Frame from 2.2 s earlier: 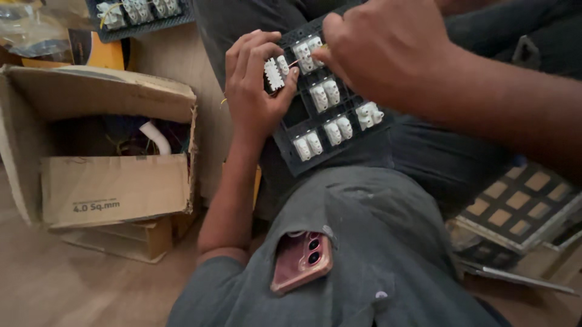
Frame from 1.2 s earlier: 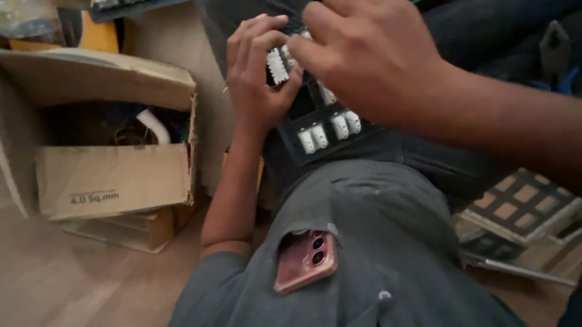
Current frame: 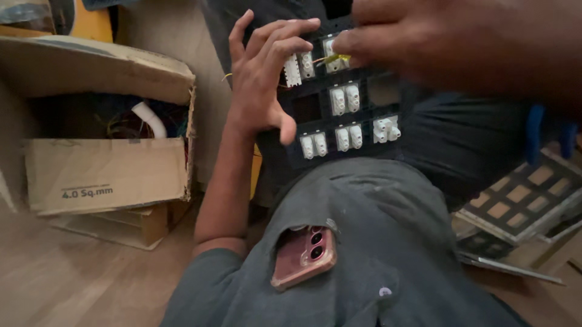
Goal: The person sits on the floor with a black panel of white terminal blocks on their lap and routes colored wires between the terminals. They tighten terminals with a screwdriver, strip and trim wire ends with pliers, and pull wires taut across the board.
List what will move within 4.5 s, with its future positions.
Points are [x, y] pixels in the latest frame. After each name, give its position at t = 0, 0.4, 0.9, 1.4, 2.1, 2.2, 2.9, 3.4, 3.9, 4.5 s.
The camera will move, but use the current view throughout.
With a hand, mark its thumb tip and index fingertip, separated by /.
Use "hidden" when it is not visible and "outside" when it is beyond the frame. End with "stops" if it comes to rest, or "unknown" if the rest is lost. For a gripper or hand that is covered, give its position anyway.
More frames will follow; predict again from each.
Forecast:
yellow screwdriver: [336, 59] [316, 57] [317, 55] [318, 53] hidden hidden hidden hidden hidden hidden
left hand: [304, 145]/[302, 47] [306, 140]/[309, 48] [325, 97]/[307, 39] [312, 68]/[309, 41] [314, 71]/[309, 41] [316, 69]/[310, 40] [316, 71]/[312, 38] [316, 69]/[312, 39] [315, 70]/[309, 37] [322, 69]/[314, 34]
right hand: [381, 65]/[342, 51] [359, 52]/[326, 42] [326, 62]/[317, 39] [330, 61]/[335, 25] [326, 62]/[335, 17] [328, 59]/[334, 26] [331, 63]/[335, 36] [332, 73]/[331, 40] [333, 59]/[336, 36] [336, 56]/[343, 37]

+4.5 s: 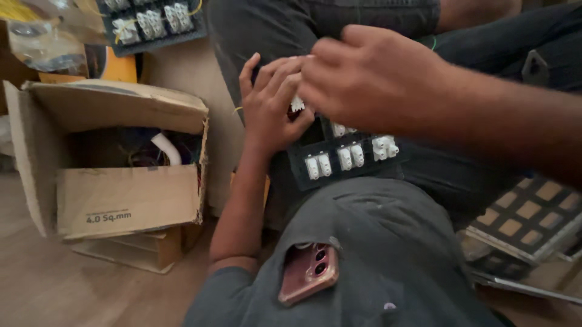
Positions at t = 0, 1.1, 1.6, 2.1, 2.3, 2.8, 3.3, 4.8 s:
black panel with white terminal blocks: [344, 124] [346, 125] [344, 124] [345, 123] [344, 123] [345, 121] [353, 125] [319, 129]
yellow screwdriver: hidden hidden hidden hidden hidden [406, 137] [437, 205] [437, 205]
green wire: [433, 43] [433, 43] [433, 43] [433, 43] [433, 43] [433, 43] [433, 43] [359, 123]
left hand: [317, 102]/[309, 73] [336, 131]/[307, 67] [335, 137]/[306, 69] [321, 141]/[303, 72] [319, 141]/[304, 73] [321, 123]/[309, 80] [329, 96]/[329, 85] [351, 156]/[348, 140]
right hand: [327, 92]/[331, 77] [327, 87]/[316, 73] [333, 91]/[319, 81] [330, 79]/[300, 68] [330, 80]/[305, 71] [437, 147]/[428, 128] [451, 194]/[461, 164] [363, 166]/[357, 151]

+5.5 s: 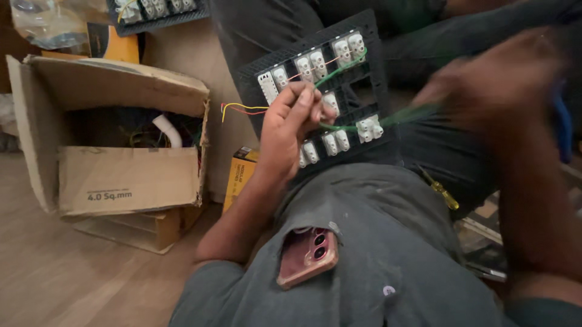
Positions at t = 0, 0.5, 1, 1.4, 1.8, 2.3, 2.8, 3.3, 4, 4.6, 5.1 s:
green wire: [359, 124] [339, 114] [361, 100] [351, 113] [350, 106] [351, 103] [350, 106] [338, 111] stops
left hand: [315, 98]/[322, 96] [328, 124]/[326, 114] [324, 137]/[323, 139] [300, 132]/[300, 125] [311, 129]/[305, 125] [319, 124]/[316, 117] stops
right hand: [425, 115]/[434, 80] [346, 114]/[349, 97] [395, 78]/[405, 77] [380, 110]/[387, 99] [372, 103]/[380, 98] [377, 99]/[383, 92] [371, 100]/[382, 93] [355, 111]/[353, 103] [349, 109]/[351, 102] stops

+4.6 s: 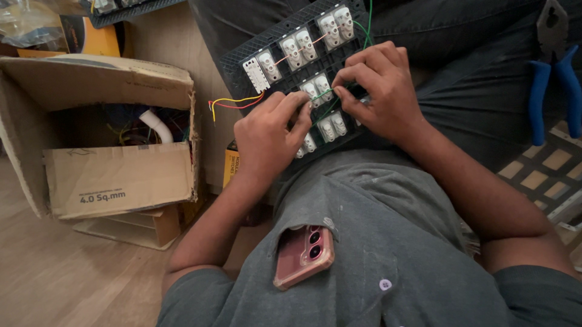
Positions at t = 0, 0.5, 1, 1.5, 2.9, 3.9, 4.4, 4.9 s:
blue-handled pliers: [553, 60] [553, 60] [553, 60] [525, 70] [375, 98] [419, 15] [390, 23] [397, 45]
green wire: [325, 94] [325, 94] [352, 91] [358, 85] [376, 72] outside [331, 1] [349, 20]
left hand: [309, 108]/[306, 101] [309, 108]/[306, 101] [318, 116]/[314, 109] [333, 108]/[331, 105] [347, 89]/[356, 98] [428, 71]/outside [415, 98]/outside [382, 50]/[368, 29]
right hand: [339, 92]/[342, 83] [338, 93]/[341, 83] [456, 70]/[470, 52] [514, 95]/[540, 90] [368, 101]/[371, 73] [397, 21]/[386, 23] [373, 34]/[361, 31] [382, 54]/[388, 25]

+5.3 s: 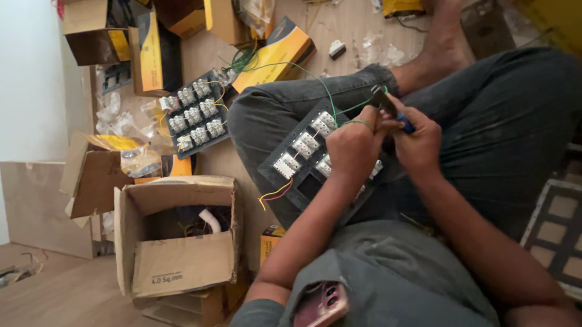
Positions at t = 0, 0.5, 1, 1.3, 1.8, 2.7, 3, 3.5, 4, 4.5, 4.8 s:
blue-handled pliers: [397, 114] [393, 106] [382, 128] [382, 124] [386, 114] [424, 122] [422, 116] [422, 112] [426, 113] stops
green wire: [357, 106] [357, 103] [354, 110] [373, 104] [358, 104] [366, 111] stops
left hand: [393, 123]/[375, 123] [381, 121]/[366, 127] [361, 123]/[361, 123] [365, 121]/[362, 119] [385, 123]/[369, 127] [361, 124]/[363, 115] [365, 123]/[367, 114] [365, 123]/[368, 116] stops
right hand: [391, 120]/[387, 92] [379, 113]/[375, 101] [375, 132]/[376, 114] [377, 130]/[378, 111] [379, 123]/[377, 104] [438, 133]/[426, 103] [441, 121]/[424, 96] [448, 117]/[427, 94] [454, 113]/[434, 91] [456, 109]/[433, 90] [455, 108]/[432, 88]

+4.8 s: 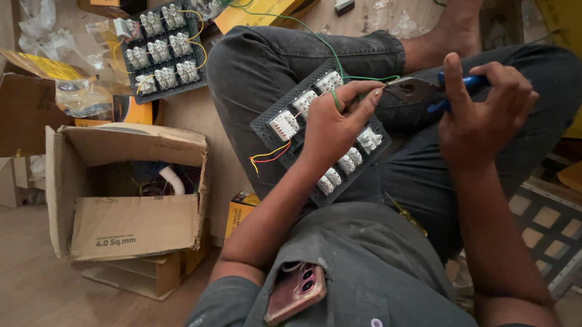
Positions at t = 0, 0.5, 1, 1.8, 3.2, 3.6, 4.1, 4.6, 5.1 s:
blue-handled pliers: [437, 93] [414, 106] [439, 97] [442, 89] [401, 123] [393, 118] [419, 104] [409, 111] [395, 116]
green wire: [377, 79] [382, 87] [377, 88] [376, 81] [375, 88] [368, 84] [372, 80] [365, 81] [355, 82]
left hand: [376, 95]/[379, 87] [379, 87]/[381, 81] [405, 107]/[381, 114] [383, 99]/[385, 83] [400, 108]/[391, 93] [399, 92]/[389, 81] [384, 91]/[389, 83] [370, 101]/[369, 91] [375, 91]/[385, 110]
right hand: [466, 91]/[454, 64] [405, 109]/[414, 101] [427, 79]/[421, 96] [465, 97]/[444, 67] [383, 128]/[380, 128] [377, 127]/[373, 129] [409, 101]/[398, 93] [399, 114]/[404, 73] [383, 122]/[372, 127]

